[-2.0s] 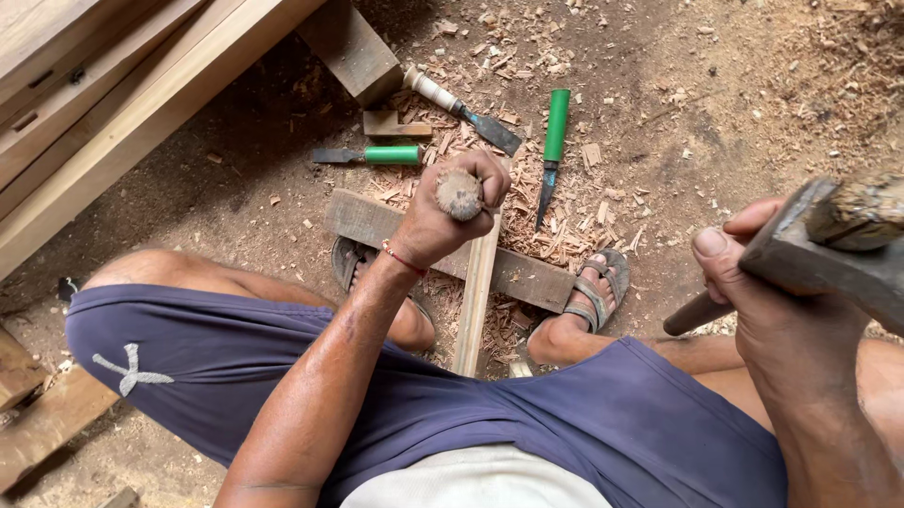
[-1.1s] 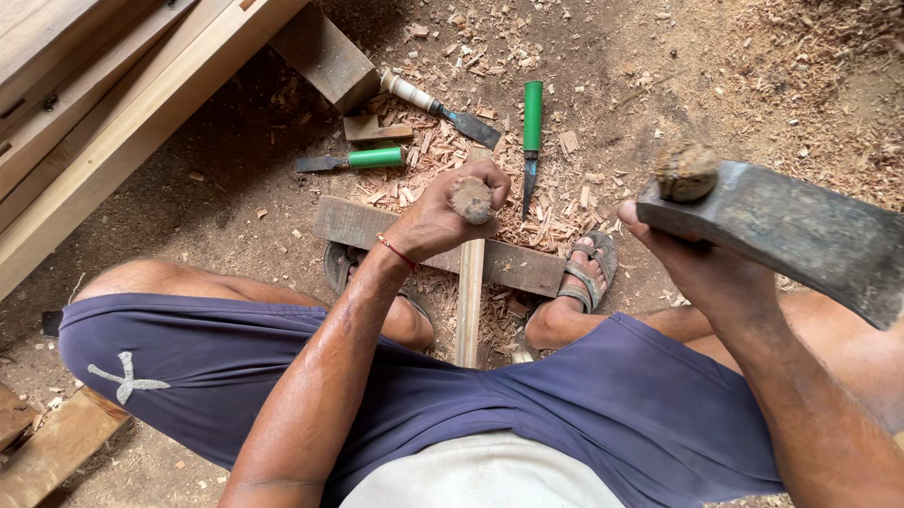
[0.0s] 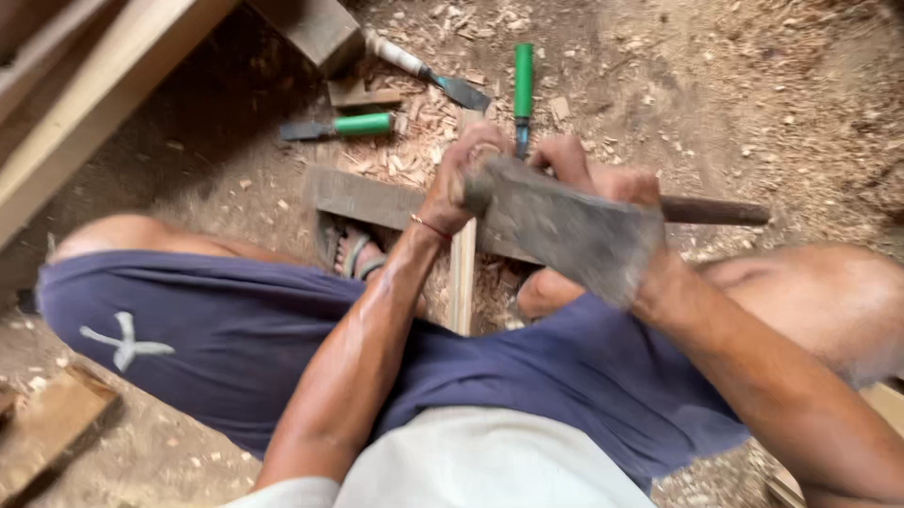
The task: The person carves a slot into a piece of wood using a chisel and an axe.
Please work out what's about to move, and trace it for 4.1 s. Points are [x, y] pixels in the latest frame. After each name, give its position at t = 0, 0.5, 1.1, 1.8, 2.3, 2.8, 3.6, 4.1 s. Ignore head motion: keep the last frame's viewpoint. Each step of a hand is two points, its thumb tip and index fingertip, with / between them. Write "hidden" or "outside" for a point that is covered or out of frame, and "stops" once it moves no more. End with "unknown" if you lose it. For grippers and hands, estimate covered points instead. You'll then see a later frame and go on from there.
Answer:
axe with wooden handle: [572, 226] [550, 219] [616, 294] [618, 280] [614, 282] [615, 275] stops
dark green chisel with mushroomed end: [483, 155] [480, 181] [514, 113] [555, 179] [548, 182] [545, 184] stops
left hand: [510, 191]/[510, 174] [511, 201]/[509, 174] [523, 160]/[531, 100] [552, 214]/[577, 176] [540, 220]/[567, 190] [531, 217]/[571, 172] [526, 220]/[572, 182] [525, 217]/[564, 187]
right hand: [520, 187]/[539, 172] [524, 205]/[537, 180] [542, 299]/[549, 283] [541, 288]/[552, 287] [538, 291]/[548, 288] [535, 289]/[549, 286] stops

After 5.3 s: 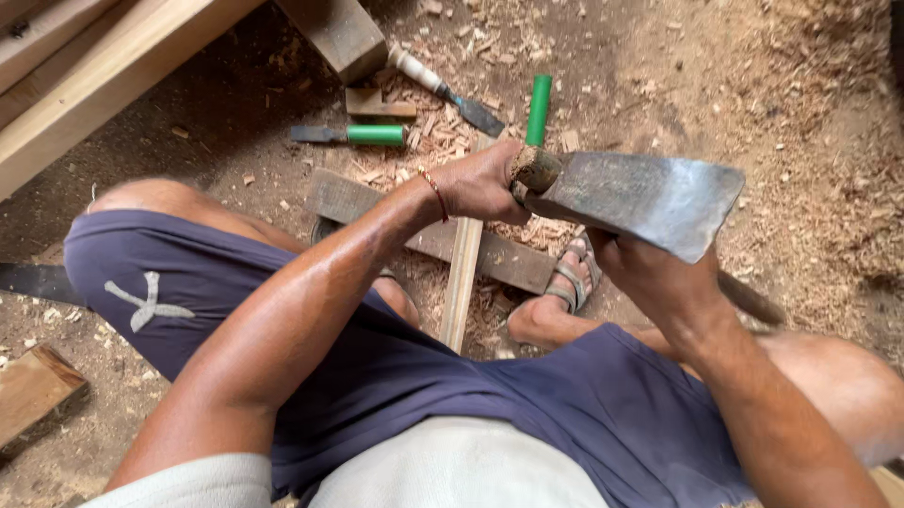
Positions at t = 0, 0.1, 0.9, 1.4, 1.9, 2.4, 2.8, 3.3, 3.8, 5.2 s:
axe with wooden handle: [621, 200] [649, 214] [659, 213] [730, 263] [575, 220] [622, 284] [596, 298] [626, 273] [624, 271] [627, 227]
dark green chisel with mushroomed end: [521, 189] [521, 189] [523, 187] [527, 182] [511, 171] [496, 161] [520, 86] [556, 183] [552, 182] hidden
left hand: [524, 219]/[550, 198] [524, 218]/[548, 198] [518, 218]/[545, 196] [515, 213]/[542, 192] [508, 214]/[539, 187] [502, 191]/[514, 180] [517, 129]/[539, 103] [532, 212]/[588, 168] [525, 210]/[581, 181] [533, 218]/[552, 198]
right hand: [604, 212]/[605, 194] [609, 213]/[614, 197] [607, 214]/[610, 206] [603, 202]/[611, 195] [561, 206]/[565, 192] [540, 263]/[545, 265] [511, 278]/[530, 280] [539, 257]/[547, 263] [535, 256]/[545, 257] [573, 210]/[592, 211]

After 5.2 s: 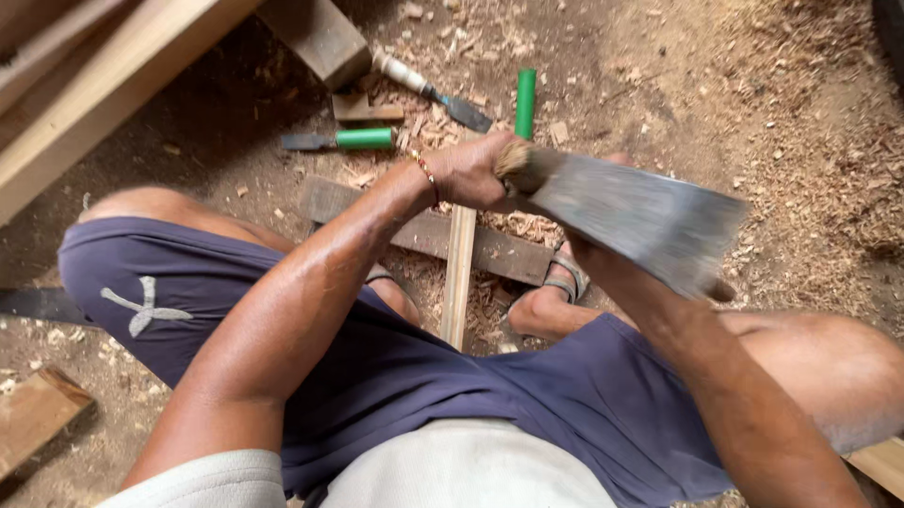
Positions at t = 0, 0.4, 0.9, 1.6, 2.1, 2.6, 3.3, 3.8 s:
axe with wooden handle: [621, 219] [634, 230] [633, 215] [726, 150] [724, 146] [721, 164] [672, 233] [579, 201]
dark green chisel with mushroomed end: hidden [507, 186] [509, 193] [559, 147] [547, 163] [542, 175] hidden hidden
left hand: [528, 215]/[546, 194] [522, 212]/[530, 196] [502, 206]/[524, 189] [550, 187]/[574, 158] [531, 197]/[568, 172] [529, 206]/[549, 185] [531, 209]/[563, 175] [525, 216]/[540, 191]
right hand: [567, 205]/[586, 205] [571, 198]/[586, 195] [584, 177]/[604, 162] [631, 180]/[652, 187] [629, 177]/[649, 186] [608, 186]/[636, 164] [575, 198]/[578, 173] [560, 197]/[575, 181]

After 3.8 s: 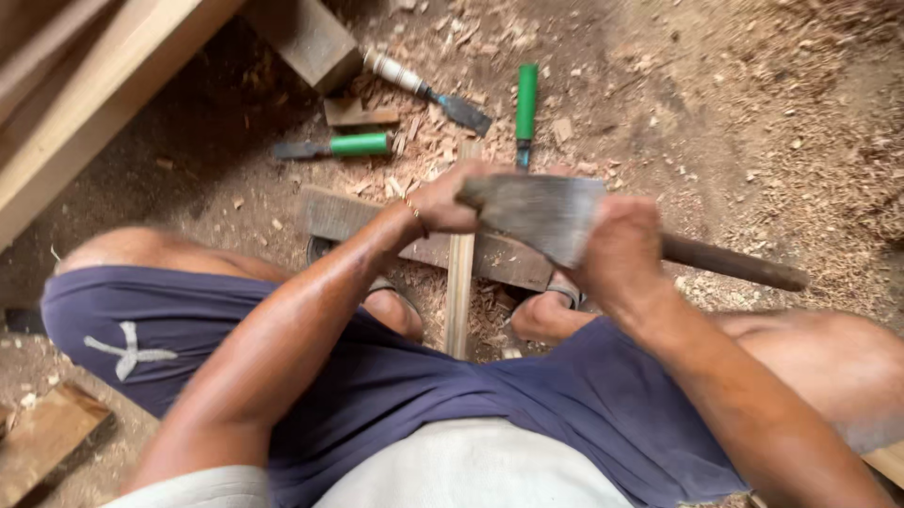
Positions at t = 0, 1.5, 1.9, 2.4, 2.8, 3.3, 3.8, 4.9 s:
axe with wooden handle: [565, 222] [578, 294] [578, 290] [579, 286] [578, 285] [578, 285] [620, 237] [576, 227]
dark green chisel with mushroomed end: hidden [436, 171] [437, 184] [446, 188] [449, 187] [451, 184] [467, 183] hidden
left hand: [515, 233]/[529, 207] [475, 195]/[468, 171] [462, 204]/[465, 192] [471, 206]/[471, 194] [479, 198]/[472, 194] [486, 195]/[477, 195] [499, 208]/[494, 189] [516, 214]/[512, 182]
right hand: [546, 218]/[561, 202] [498, 301]/[519, 303] [495, 301]/[518, 296] [497, 297]/[511, 297] [491, 297]/[515, 296] [492, 294]/[511, 297] [513, 280]/[541, 204] [530, 214]/[541, 201]

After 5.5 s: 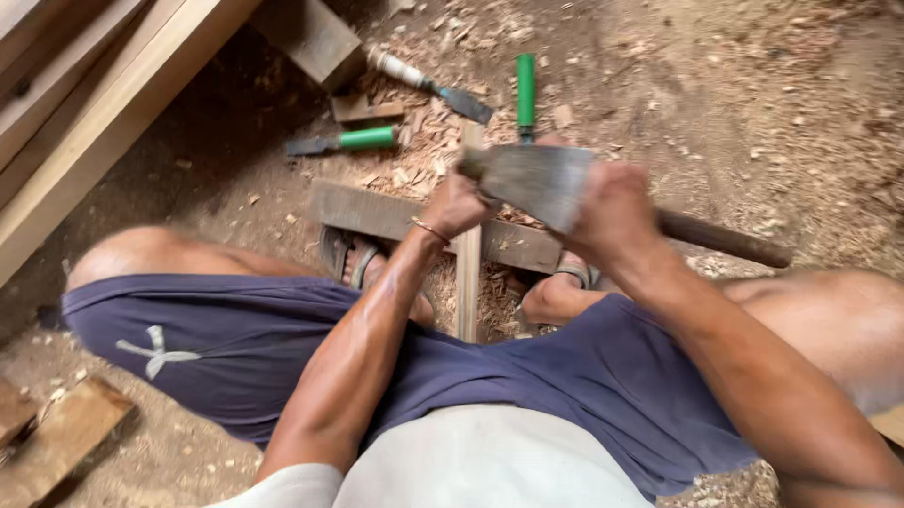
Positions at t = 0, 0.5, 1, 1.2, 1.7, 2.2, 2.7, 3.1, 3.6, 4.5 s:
axe with wooden handle: [558, 190] [734, 191] [708, 185] [693, 187] [663, 202] [572, 187] [594, 181] [610, 206] [555, 200] [643, 178]
dark green chisel with mushroomed end: hidden [448, 148] [460, 162] [462, 166] [467, 170] hidden hidden hidden hidden [417, 126]
left hand: [501, 198]/[506, 179] [492, 168]/[482, 151] [483, 187]/[485, 170] [492, 181]/[490, 170] [494, 185]/[493, 173] [518, 198]/[512, 160] [523, 192]/[520, 155] [521, 190]/[516, 147] [510, 210]/[514, 181] [435, 98]/[411, 69]
right hand: [542, 197]/[550, 194] [599, 200]/[647, 179] [582, 215]/[603, 200] [575, 221]/[593, 187] [560, 224]/[557, 196] [532, 211]/[549, 154] [529, 214]/[556, 180] [523, 222]/[546, 200] [539, 199]/[542, 195] [583, 164]/[590, 154]

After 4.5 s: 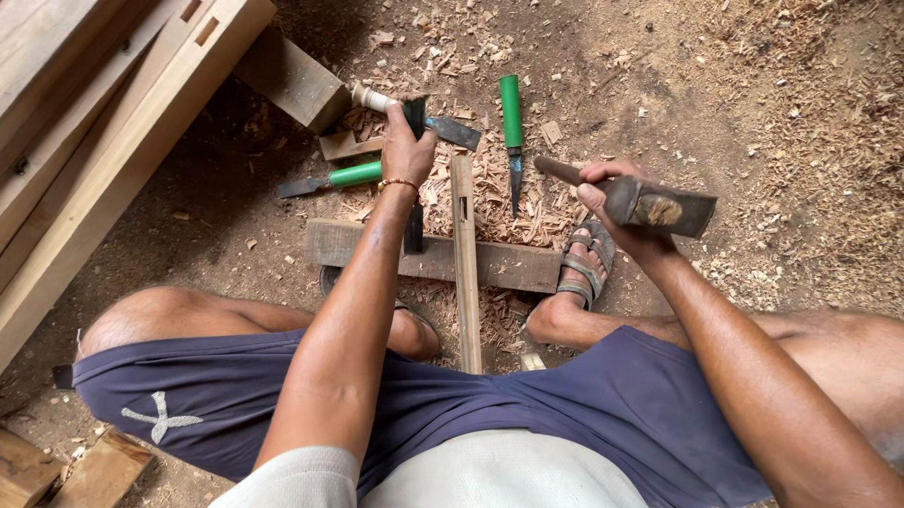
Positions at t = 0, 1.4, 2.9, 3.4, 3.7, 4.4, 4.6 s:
axe with wooden handle: [643, 205] [649, 188] [643, 175] [639, 178] [639, 178] [755, 123] [753, 106]
dark green chisel with mushroomed end: [414, 158] [427, 122] stops
narrow chisel with bright green handle: [513, 138] [505, 72] [443, 176] [436, 169] [450, 180] [411, 166] [423, 166]
left hand: [429, 131]/[403, 104] [541, 92]/[522, 64] [509, 195]/[493, 180] [493, 182]/[473, 175] [495, 195]/[477, 183] [482, 183]/[459, 173] [484, 190]/[460, 183]
right hand: [579, 193]/[587, 182] [588, 179]/[585, 172] [581, 177]/[580, 166] [578, 181]/[573, 173] [576, 181]/[572, 173] [616, 143]/[637, 143] [622, 126]/[649, 116]

